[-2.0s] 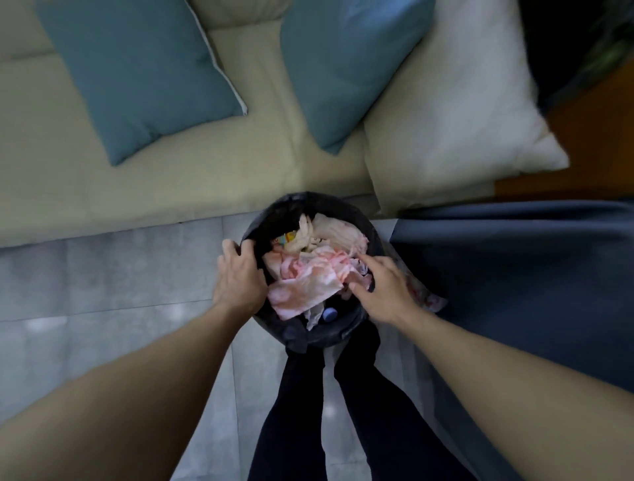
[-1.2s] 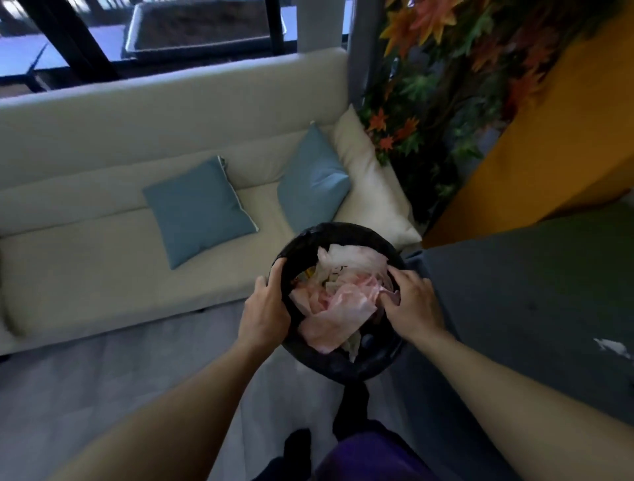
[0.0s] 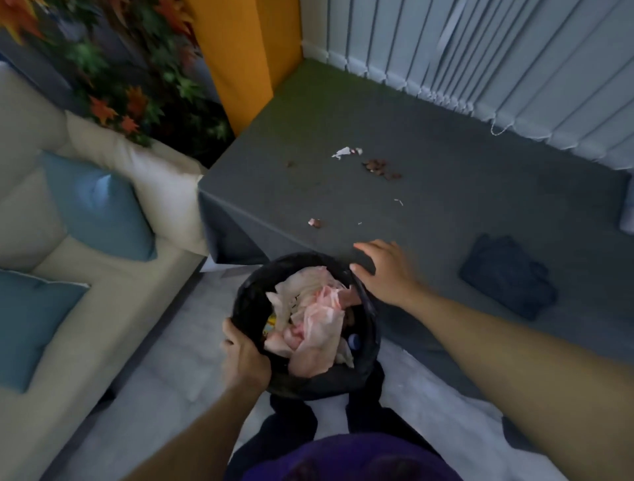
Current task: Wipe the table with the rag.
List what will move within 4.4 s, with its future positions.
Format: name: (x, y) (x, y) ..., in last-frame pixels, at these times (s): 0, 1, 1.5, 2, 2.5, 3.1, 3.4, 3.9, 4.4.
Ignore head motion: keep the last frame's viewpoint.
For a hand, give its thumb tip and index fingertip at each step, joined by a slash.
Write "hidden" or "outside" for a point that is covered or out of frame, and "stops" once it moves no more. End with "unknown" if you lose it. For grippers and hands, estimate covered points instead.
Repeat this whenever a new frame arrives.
trash bin with black liner: (307, 325) (328, 308) (333, 303) (327, 297) (327, 295) (325, 286) (320, 281) (291, 265) (281, 258)
dark blue rag: (508, 276) (512, 271) (470, 258) (411, 234) (386, 220) (350, 226) (345, 224) (334, 170) (304, 217)
left hand: (258, 355)/(235, 325) (297, 351)/(275, 316) (303, 335)/(280, 305) (296, 315)/(270, 279) (292, 304)/(271, 278) (290, 300)/(267, 263) (287, 293)/(262, 259) (258, 281)/(237, 247) (249, 272)/(227, 240)
right hand: (352, 264)/(356, 247) (470, 262)/(490, 244) (482, 255)/(479, 245) (425, 239)/(415, 230) (395, 229)/(388, 219) (357, 238)/(348, 224) (351, 235)/(343, 222) (339, 183)/(335, 168) (312, 219)/(300, 208)

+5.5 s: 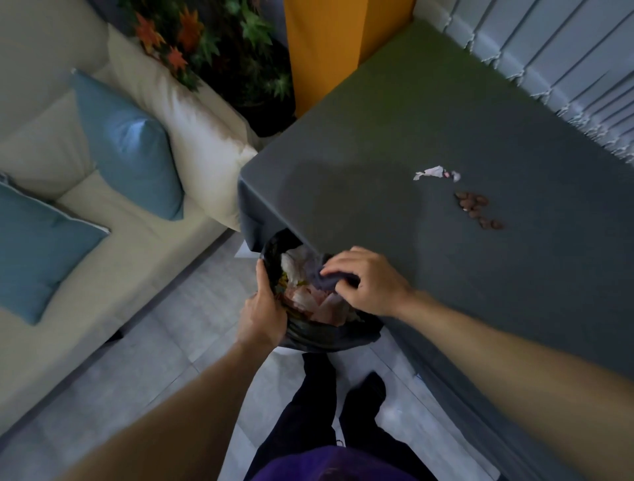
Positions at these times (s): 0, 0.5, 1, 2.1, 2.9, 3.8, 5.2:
trash bin with black liner: (317, 296) (333, 317) (359, 330) (354, 318) (350, 315) (357, 327) (361, 338)
dark blue rag: (331, 275) (357, 298) (487, 268) (432, 236) (459, 159) (435, 218) (384, 293)
white paper scrap: (436, 174) (436, 174) (436, 174) (436, 174) (433, 172) (406, 252) hidden
pile of brown scraps: (477, 209) (477, 209) (477, 209) (418, 259) (417, 271) (417, 271) hidden
left hand: (277, 302)/(265, 253) (294, 330)/(277, 280) (324, 330)/(313, 277) (314, 310)/(314, 261) (309, 302)/(311, 254) (313, 322)/(307, 274) (314, 339)/(308, 291)
right hand: (341, 278)/(325, 270) (364, 304)/(350, 289) (499, 269)/(489, 254) (446, 244)/(431, 232) (463, 174)/(465, 153) (450, 234)/(433, 217) (389, 306)/(383, 287)

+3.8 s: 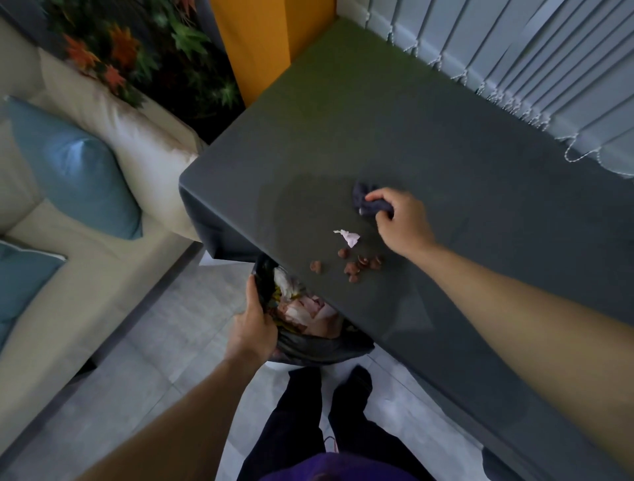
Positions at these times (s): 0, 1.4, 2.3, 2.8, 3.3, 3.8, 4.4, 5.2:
trash bin with black liner: (309, 315) (313, 326) (324, 333) (342, 352) (321, 333) (270, 291) (274, 296) (307, 342)
dark blue rag: (369, 200) (328, 277) (360, 296) (354, 336) (355, 283) (325, 223) (309, 252) (334, 350)
left hand: (264, 317)/(254, 271) (265, 333)/(255, 286) (279, 339)/(267, 290) (298, 349)/(288, 301) (272, 348)/(259, 299) (223, 303)/(212, 257) (229, 311)/(217, 269) (265, 362)/(246, 315)
right hand: (386, 214)/(368, 200) (335, 290)/(327, 272) (367, 298)/(354, 288) (363, 349)/(346, 336) (359, 281)/(348, 267) (324, 211)/(322, 198) (301, 235)/(306, 236) (336, 348)/(325, 338)

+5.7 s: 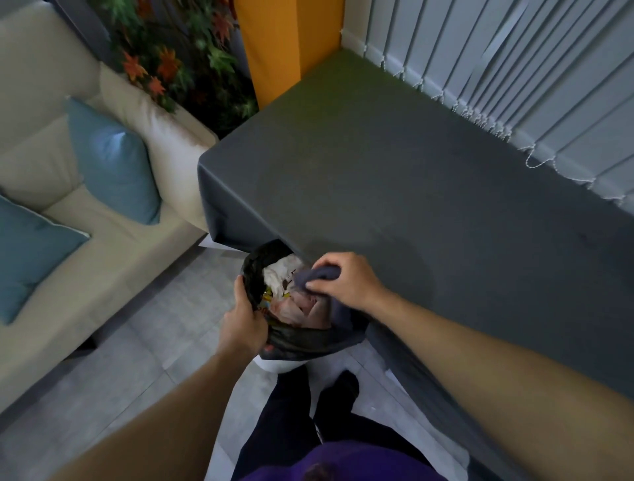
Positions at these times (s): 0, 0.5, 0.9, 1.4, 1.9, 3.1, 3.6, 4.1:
trash bin with black liner: (299, 301) (298, 302) (251, 318) (147, 304) (123, 284) (199, 277) (191, 278) (205, 285)
dark blue rag: (322, 286) (374, 239) (365, 234) stops
left hand: (255, 314)/(248, 274) (248, 314)/(240, 273) (195, 346)/(177, 305) (57, 356)/(30, 314) (59, 338)/(31, 299) (182, 305)/(161, 288) (175, 300)/(158, 284) (123, 253)/(112, 239)
right hand: (309, 285)/(314, 274) (372, 232)/(379, 210) (279, 270)/(276, 257) (215, 261)/(199, 251) (183, 243)/(161, 229) (230, 266)/(216, 250) (214, 270)/(205, 255) (155, 242)/(168, 225)

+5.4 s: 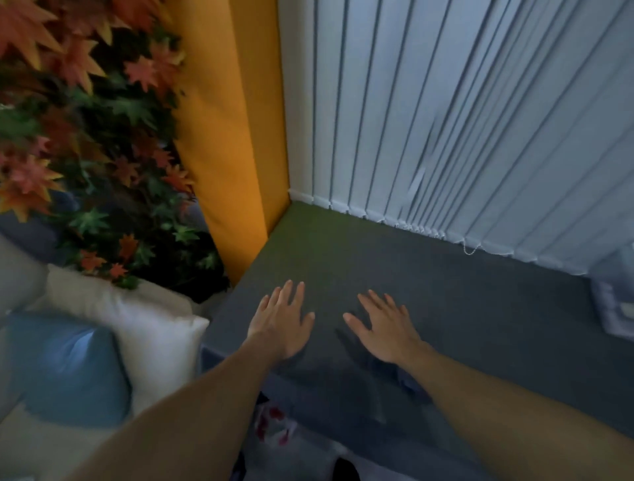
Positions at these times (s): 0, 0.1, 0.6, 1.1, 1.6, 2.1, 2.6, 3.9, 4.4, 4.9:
dark blue rag: (396, 369) (396, 369) (384, 348) (346, 286) (349, 267) (346, 232) (324, 236) (293, 317) (326, 317) (350, 291)
left hand: (313, 309)/(300, 278) (328, 308)/(315, 278) (331, 309)/(321, 285) (296, 281)/(288, 259) (297, 269)/(289, 253) (297, 269)/(290, 253) (296, 270)/(289, 253) (259, 295)/(255, 279) (304, 283)/(303, 268) (328, 270)/(323, 253)
right hand: (347, 313)/(360, 293) (367, 312)/(376, 296) (384, 336)/(374, 327) (335, 302)/(347, 285) (353, 271)/(358, 264) (358, 233)/(360, 232) (324, 247)/(327, 240) (297, 336)/(291, 319) (335, 334)/(326, 322) (355, 305)/(345, 294)

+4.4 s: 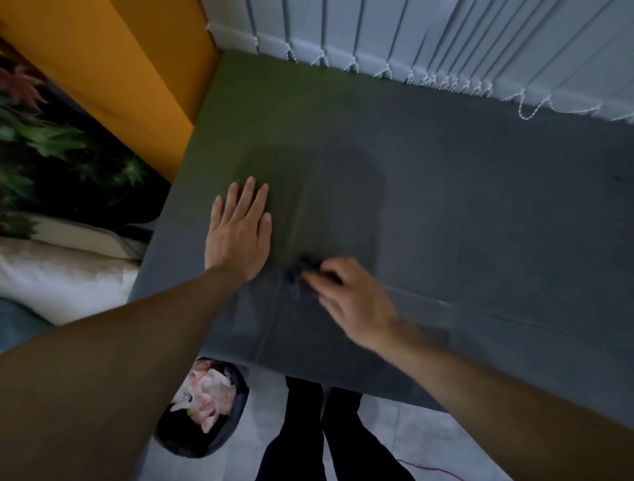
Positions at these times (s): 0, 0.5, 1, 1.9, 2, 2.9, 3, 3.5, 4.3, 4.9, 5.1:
dark blue rag: (307, 277) (340, 230) (349, 153) (414, 138) (464, 124) (446, 108) (408, 133) (382, 213) (373, 323) (481, 303) (455, 326)
left hand: (266, 212)/(260, 184) (302, 181)/(290, 151) (304, 182)/(291, 152) (353, 154)/(347, 130) (370, 157)/(362, 127) (369, 158)/(360, 126) (367, 159)/(359, 127) (332, 220)/(326, 192) (324, 253)/(322, 221) (424, 249)/(424, 214) (442, 245)/(444, 213)
right hand: (325, 291)/(309, 272) (351, 238)/(335, 221) (361, 159)/(347, 147) (427, 147)/(420, 127) (471, 137)/(472, 116) (456, 120)/(454, 100) (422, 145)/(415, 128) (399, 221)/(383, 204) (389, 339)/(369, 318) (489, 321)/(492, 296) (468, 346)/(456, 316)

